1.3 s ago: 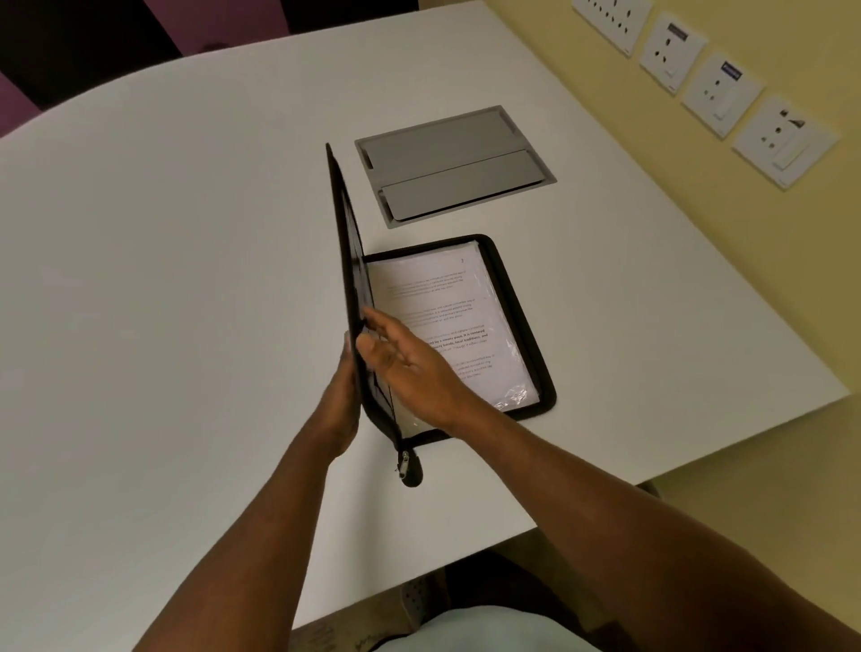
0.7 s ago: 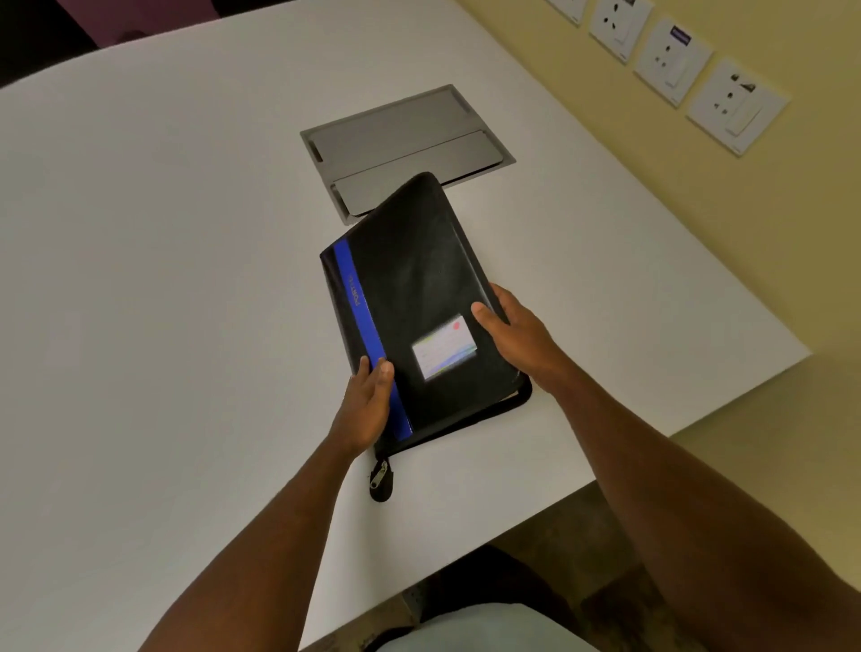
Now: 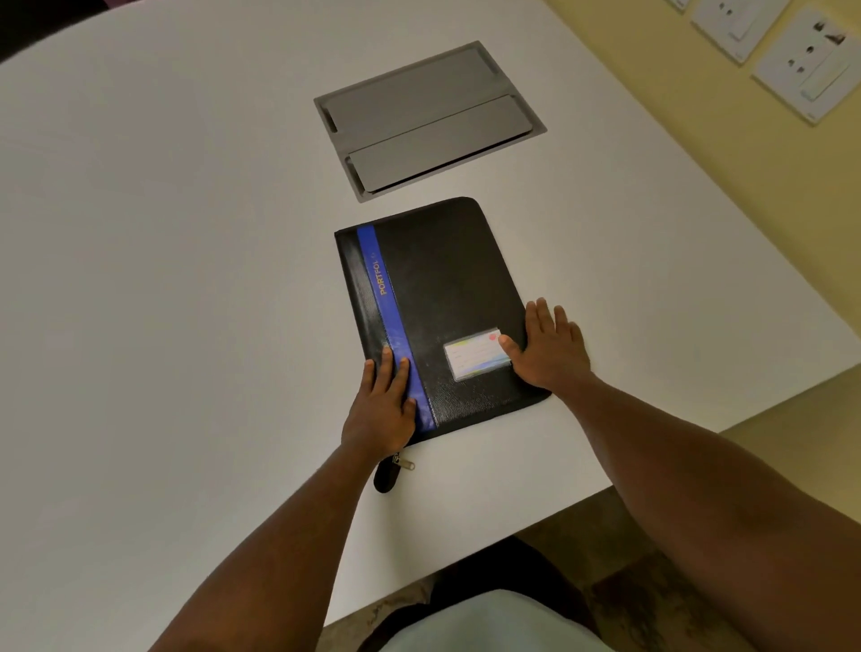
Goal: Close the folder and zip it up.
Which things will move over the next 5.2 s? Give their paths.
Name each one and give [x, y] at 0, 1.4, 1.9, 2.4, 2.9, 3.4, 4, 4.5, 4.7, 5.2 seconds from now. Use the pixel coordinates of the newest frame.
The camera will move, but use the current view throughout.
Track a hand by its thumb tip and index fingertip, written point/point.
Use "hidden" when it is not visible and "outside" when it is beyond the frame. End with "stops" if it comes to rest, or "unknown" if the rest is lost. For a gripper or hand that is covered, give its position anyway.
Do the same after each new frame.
black zip folder with blue stripe: [437, 317] [437, 328] [429, 356] [423, 342] [427, 332] [423, 322] [419, 319] [421, 319] [422, 319] [415, 313]
left hand: [414, 393]/[400, 354] [360, 469]/[366, 467] [352, 495]/[353, 488] [381, 360]/[352, 320] [384, 344]/[354, 300] [379, 341]/[350, 301] [378, 341]/[349, 298] [379, 343]/[349, 299] [378, 343]/[348, 299] [376, 340]/[342, 299]
right hand: [504, 336]/[533, 302] [465, 431]/[472, 435] [544, 402]/[558, 402] [525, 357]/[531, 352] [484, 244]/[487, 241] [437, 202]/[429, 200] [433, 196]/[431, 192] [361, 216]/[362, 210] [327, 230]/[335, 227] [359, 233]/[363, 205]

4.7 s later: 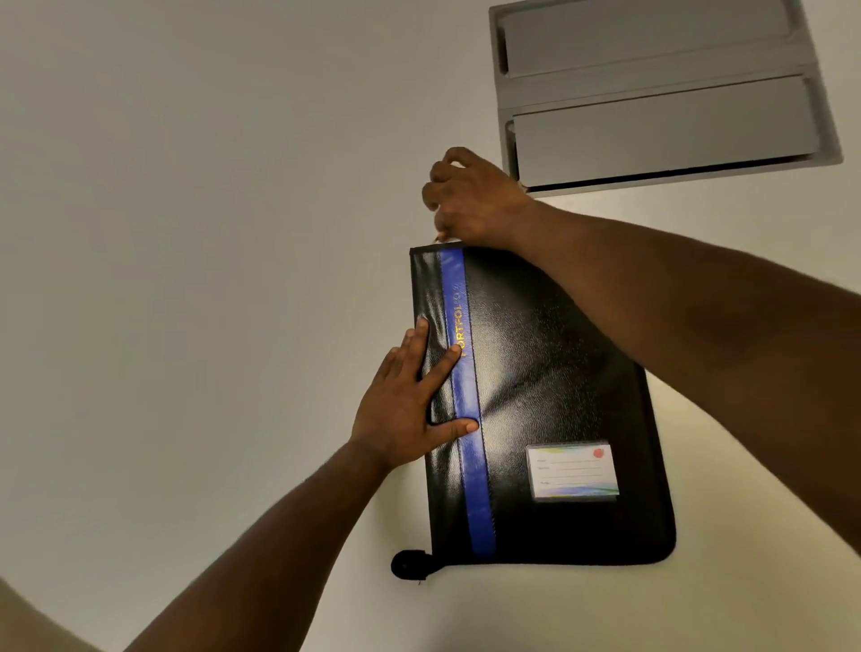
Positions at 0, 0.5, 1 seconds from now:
left hand: [473, 420]/[453, 343] [472, 418]/[445, 340] [468, 449]/[435, 381]
right hand: [452, 229]/[463, 226] [498, 269]/[515, 221] [571, 417]/[602, 360]

